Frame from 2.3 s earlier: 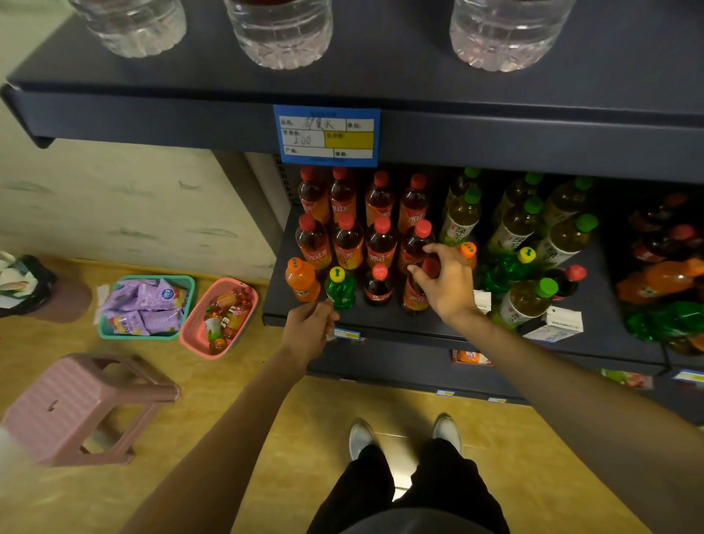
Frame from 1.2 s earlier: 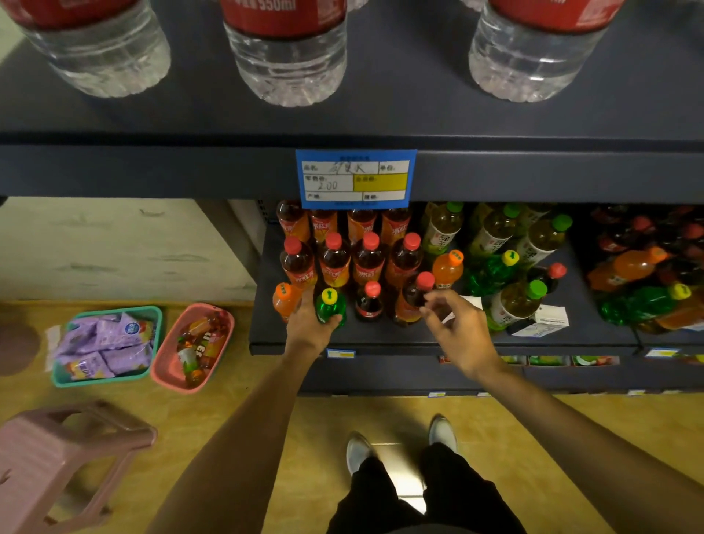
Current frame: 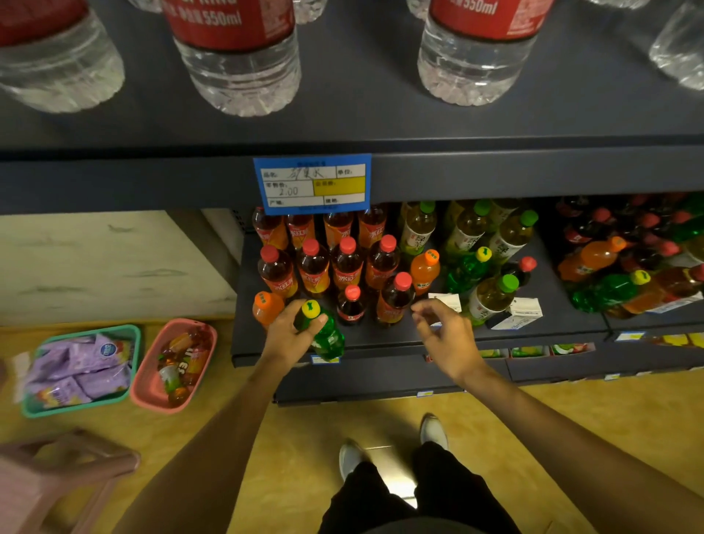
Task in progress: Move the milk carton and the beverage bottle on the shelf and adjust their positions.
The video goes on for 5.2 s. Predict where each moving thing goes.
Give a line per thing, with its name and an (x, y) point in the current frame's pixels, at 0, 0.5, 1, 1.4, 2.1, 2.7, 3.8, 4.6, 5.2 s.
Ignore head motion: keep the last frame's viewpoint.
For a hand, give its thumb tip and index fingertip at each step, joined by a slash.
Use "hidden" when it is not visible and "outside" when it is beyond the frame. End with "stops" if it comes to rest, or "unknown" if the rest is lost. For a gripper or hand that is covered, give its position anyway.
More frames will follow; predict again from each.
green Sprite bottle with yellow cap: (322, 331) (354, 341) (476, 364) (669, 402) outside outside outside outside outside
iced tea bottle with red cap: (665, 288) (665, 288) (665, 288) (665, 288) (665, 288) (669, 292) outside outside outside
left hand: (324, 320)/(317, 313) (348, 281)/(359, 296) (495, 301)/(500, 327) (686, 334)/(694, 367) outside outside outside outside outside
right hand: (419, 318)/(413, 311) (449, 319)/(445, 313) (579, 338)/(576, 333) outside outside outside/(702, 260) outside outside outside

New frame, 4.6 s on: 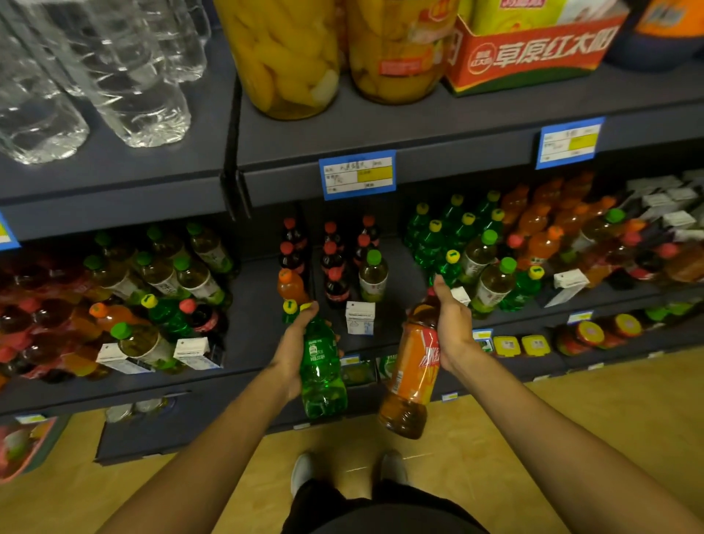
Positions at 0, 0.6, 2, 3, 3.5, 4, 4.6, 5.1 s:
green Sprite bottle with yellow cap: (321, 367) (332, 382) outside outside outside outside outside outside
iced tea bottle with red cap: (415, 367) (426, 385) (3, 504) outside outside stops
left hand: (323, 307)/(335, 330) (338, 324)/(348, 347) outside outside outside outside outside outside
right hand: (431, 280)/(418, 300) (444, 296)/(439, 316) outside outside outside outside outside/(9, 339) outside/(19, 348)

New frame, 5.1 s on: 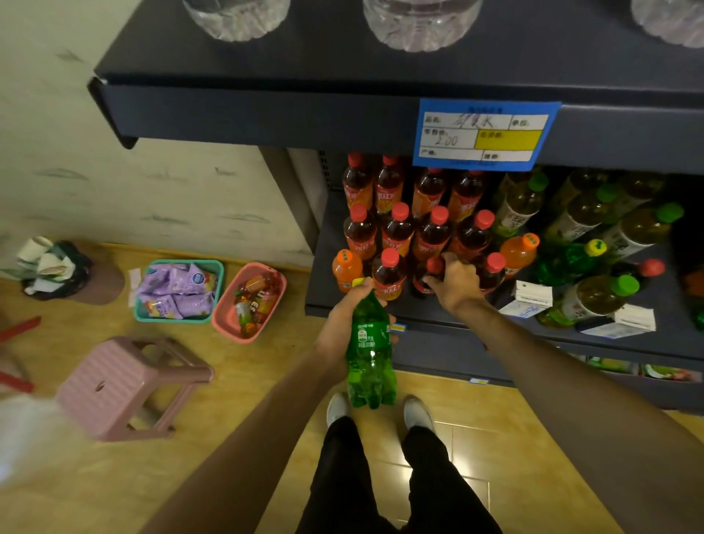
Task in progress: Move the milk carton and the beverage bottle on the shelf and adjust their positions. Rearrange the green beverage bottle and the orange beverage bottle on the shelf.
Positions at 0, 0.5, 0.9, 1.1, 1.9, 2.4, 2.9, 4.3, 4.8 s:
green Sprite bottle with yellow cap: (371, 349) (363, 347) (359, 346) (361, 343) (499, 377) outside outside outside outside
cola bottle with red label: (428, 277) (428, 276) (427, 278) (427, 286) (585, 408) outside outside outside outside
left hand: (378, 285)/(387, 309) (374, 283)/(383, 308) (369, 283)/(377, 308) (375, 281)/(382, 306) (559, 325)/(544, 354) outside outside outside outside
right hand: (424, 280)/(441, 262) (425, 279)/(438, 262) (427, 280)/(440, 263) (425, 287)/(440, 276) (684, 370)/(625, 369) outside outside outside outside

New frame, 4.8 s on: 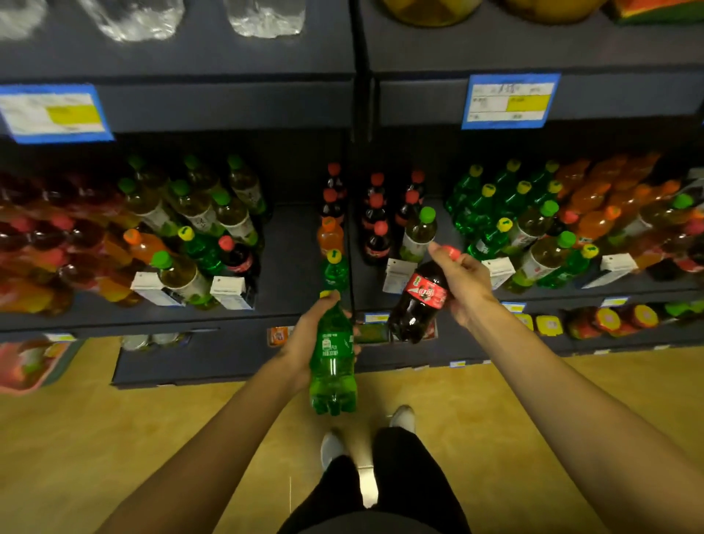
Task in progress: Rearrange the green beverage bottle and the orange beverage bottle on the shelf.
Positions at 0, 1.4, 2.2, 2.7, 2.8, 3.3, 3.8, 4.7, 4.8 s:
green Sprite bottle with yellow cap: (333, 357) (291, 363) (310, 355) (325, 358) (329, 355) (372, 371) (472, 369) (593, 324) (583, 320)
cola bottle with red label: (422, 299) (374, 262) (379, 273) stops
left hand: (344, 298)/(351, 322) (283, 306)/(300, 327) (304, 297)/(321, 318) (322, 297)/(336, 322) (328, 294)/(341, 318) (390, 306)/(396, 333) (499, 307)/(497, 337) (595, 266)/(598, 291) (583, 262)/(588, 287)
right hand: (426, 246)/(448, 261) (365, 255)/(375, 254) (370, 266)/(387, 262) (377, 260)/(395, 257) (387, 252)/(402, 255) (467, 285)/(471, 294) (570, 320)/(566, 327) (588, 251)/(590, 242) (574, 249)/(578, 235)

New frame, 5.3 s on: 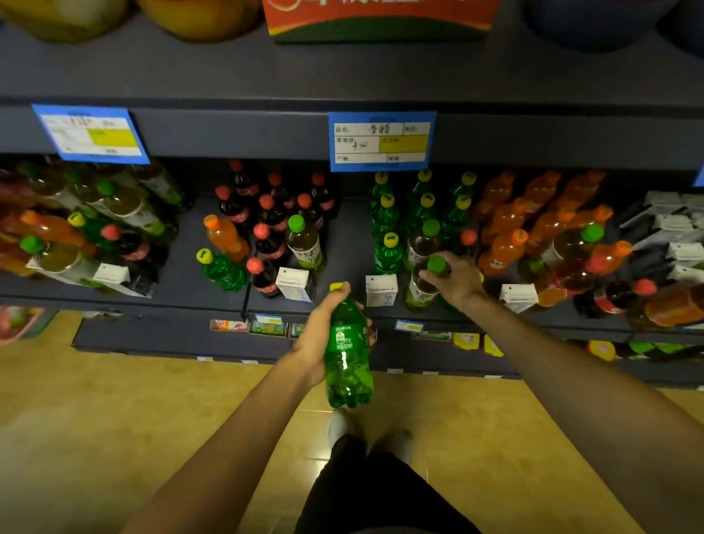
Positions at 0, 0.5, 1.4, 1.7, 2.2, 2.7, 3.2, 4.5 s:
green Sprite bottle with yellow cap: (348, 350) (366, 353) (416, 379) (413, 368) (433, 332) (429, 286) (426, 293) (418, 289)
green tea bottle with green cap: (425, 283) (440, 308) (506, 359) (513, 359) (519, 364) (528, 353) (535, 346) (499, 360)
left hand: (355, 289)/(366, 315) (379, 294)/(389, 321) (451, 340)/(456, 352) (440, 323)/(449, 341) (453, 310)/(446, 315) (446, 287)/(441, 269) (436, 289)/(433, 273) (370, 301)/(369, 280)
right hand: (417, 274)/(428, 263) (435, 294)/(452, 288) (576, 298)/(552, 297) (584, 295)/(557, 296) (589, 294)/(568, 297) (600, 281)/(579, 285) (603, 273)/(588, 274) (548, 275)/(527, 292)

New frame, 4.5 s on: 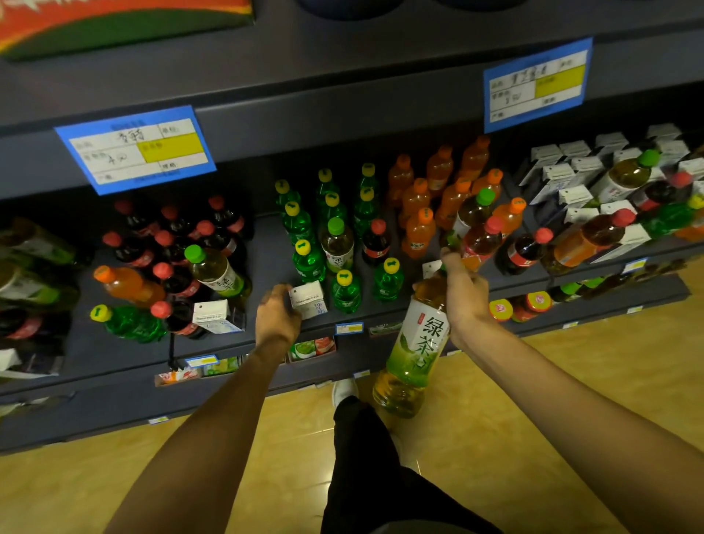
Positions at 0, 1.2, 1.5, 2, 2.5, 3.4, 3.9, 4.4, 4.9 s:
green tea bottle with green cap: (418, 341) (394, 359) (407, 362) (450, 390) (565, 470) outside outside outside outside
white and blue milk carton: (307, 301) (308, 329) (312, 327) (365, 327) (472, 362) (662, 347) (686, 292) outside outside
left hand: (294, 314)/(289, 293) (302, 317)/(295, 316) (301, 285)/(318, 298) (369, 281)/(378, 312) (504, 323)/(500, 349) (686, 305)/(681, 336) outside/(698, 287) outside outside
right hand: (437, 247)/(427, 268) (422, 251)/(419, 270) (411, 254)/(414, 267) (483, 293)/(484, 313) (638, 392)/(625, 402) outside outside outside outside

